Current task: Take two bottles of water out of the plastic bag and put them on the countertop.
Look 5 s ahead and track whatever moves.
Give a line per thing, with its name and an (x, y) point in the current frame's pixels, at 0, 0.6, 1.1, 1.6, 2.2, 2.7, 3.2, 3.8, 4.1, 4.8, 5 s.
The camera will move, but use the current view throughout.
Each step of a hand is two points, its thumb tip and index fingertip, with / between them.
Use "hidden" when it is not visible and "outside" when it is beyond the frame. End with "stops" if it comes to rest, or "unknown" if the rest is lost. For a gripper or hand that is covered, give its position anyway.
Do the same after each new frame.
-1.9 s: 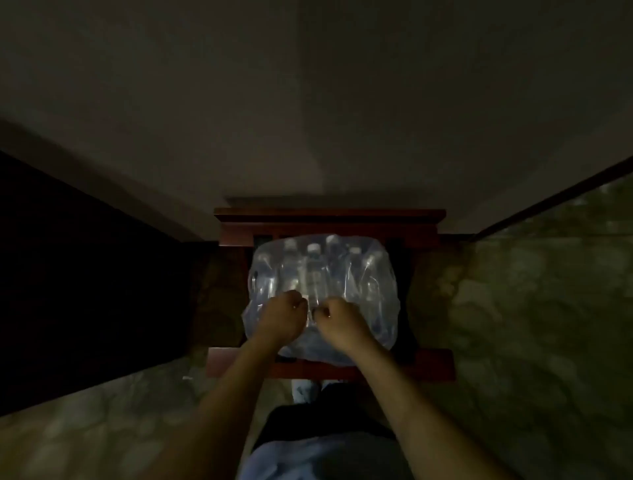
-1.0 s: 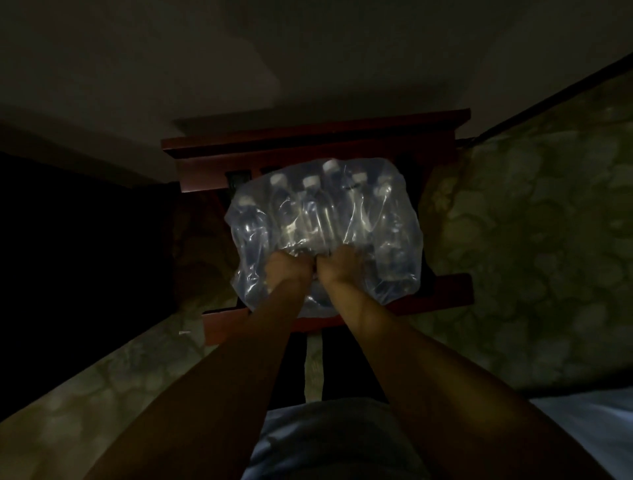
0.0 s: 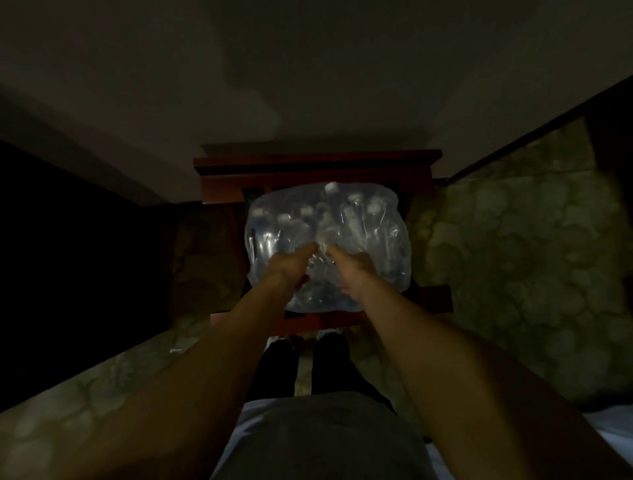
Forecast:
clear water bottle with white cap: (310, 249) (319, 276) (337, 261) hidden hidden hidden hidden hidden hidden hidden hidden
clear water bottle with white cap: (334, 247) (356, 262) (396, 268) hidden hidden hidden hidden hidden hidden hidden hidden
left hand: (317, 243)/(306, 258) (340, 253)/(338, 272) (358, 249)/(354, 265) unknown
right hand: (323, 243)/(332, 262) (331, 241)/(358, 254) (376, 230)/(375, 245) unknown

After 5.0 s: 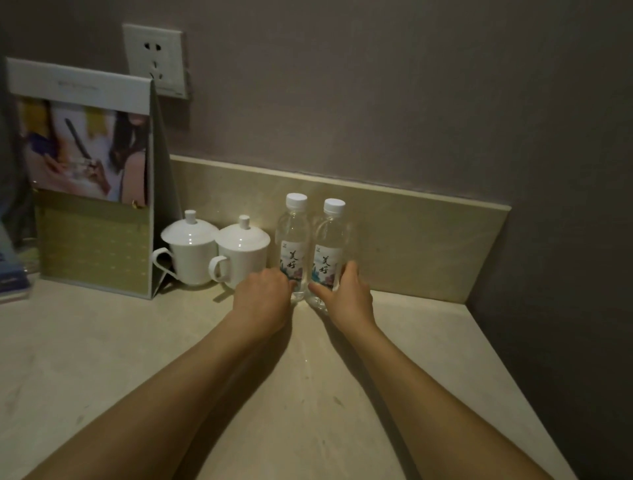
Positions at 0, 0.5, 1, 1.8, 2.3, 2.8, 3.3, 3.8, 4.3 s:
left hand: (293, 278)/(279, 283) (291, 272)/(278, 275) (285, 273)/(280, 276) (287, 268)/(277, 275) (284, 273)/(275, 276) (370, 287)/(356, 314) outside outside outside
right hand: (309, 282)/(336, 274) (305, 274)/(330, 268) (306, 273)/(329, 267) (307, 272)/(329, 267) (308, 272)/(329, 267) (397, 285)/(404, 279) outside outside outside

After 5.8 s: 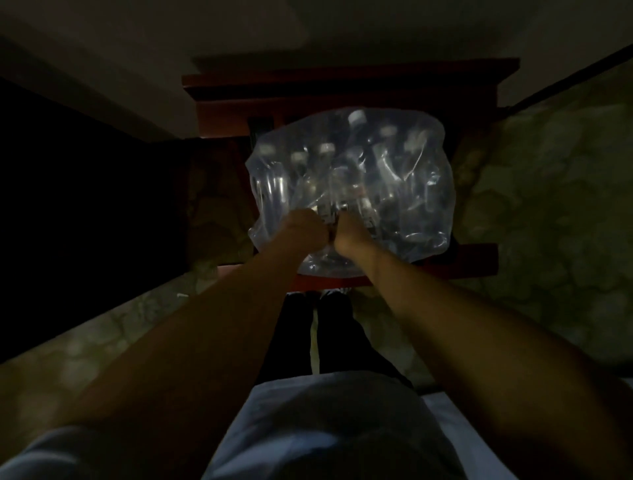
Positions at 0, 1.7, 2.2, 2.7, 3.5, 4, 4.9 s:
clear water bottle with white cap: hidden hidden hidden hidden (310, 223) (220, 83) hidden
clear water bottle with white cap: hidden (375, 169) (365, 188) (366, 201) (383, 210) (237, 18) hidden
left hand: (318, 224)/(312, 230) (318, 253)/(314, 245) (327, 261)/(322, 245) (321, 254)/(312, 237) (309, 183)/(297, 165) outside unknown
right hand: (335, 226)/(331, 231) (353, 202)/(393, 191) (333, 223)/(338, 226) (342, 212)/(347, 223) (354, 205)/(379, 209) (264, 13)/(280, 78) unknown

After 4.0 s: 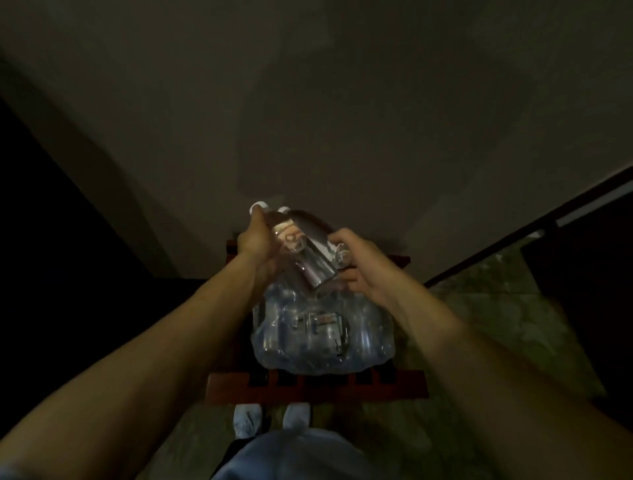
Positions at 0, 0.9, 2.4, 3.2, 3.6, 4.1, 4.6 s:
clear water bottle with white cap: (299, 247) (129, 243) hidden hidden hidden hidden hidden
clear water bottle with white cap: (316, 236) (221, 201) hidden hidden hidden hidden outside
left hand: (268, 203)/(286, 213) (124, 196)/(149, 172) unknown
right hand: (327, 237)/(320, 249) (216, 315)/(230, 248) unknown

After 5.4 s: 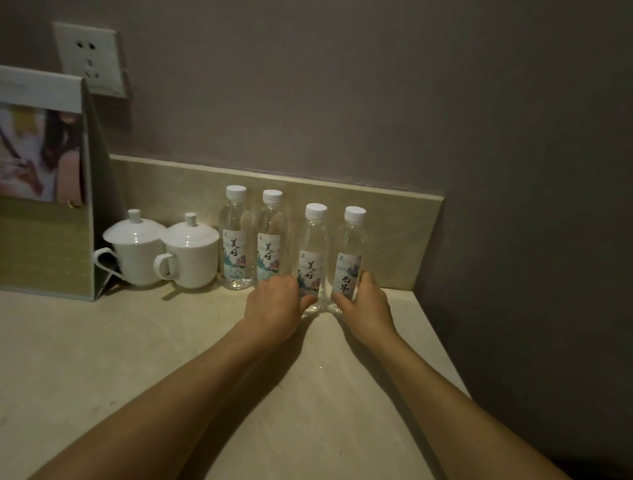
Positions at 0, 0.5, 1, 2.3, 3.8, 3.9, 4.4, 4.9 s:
clear water bottle with white cap: (312, 259) (306, 249) (305, 245) (303, 243) (405, 290) (405, 290) hidden hidden
clear water bottle with white cap: (347, 260) (340, 252) (337, 248) (337, 247) (433, 288) (433, 288) hidden hidden
left hand: (316, 292)/(296, 287) (309, 281)/(291, 282) (308, 275)/(290, 278) (308, 274)/(293, 279) outside outside outside outside
right hand: (335, 292)/(352, 278) (329, 282)/(345, 270) (327, 277)/(343, 268) (326, 276)/(342, 267) outside outside outside outside

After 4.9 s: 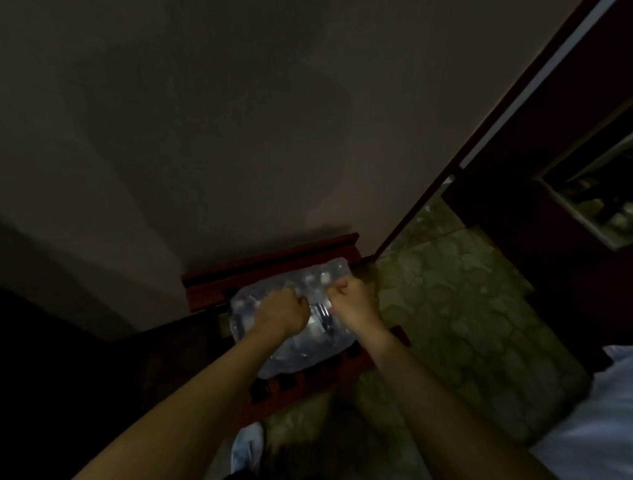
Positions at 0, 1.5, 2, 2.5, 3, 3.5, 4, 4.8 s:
clear water bottle with white cap: hidden hidden hidden hidden (290, 328) (300, 333) (291, 336) (196, 296)
clear water bottle with white cap: hidden (307, 312) (308, 311) (309, 323) (316, 321) (321, 324) (319, 329) (249, 270)
left hand: (302, 293)/(293, 308) (292, 342)/(281, 345) (287, 344)/(278, 349) (290, 347)/(283, 352) (298, 333)/(294, 337) (299, 322)/(310, 341) (299, 341)/(304, 348) (230, 354)/(218, 306)

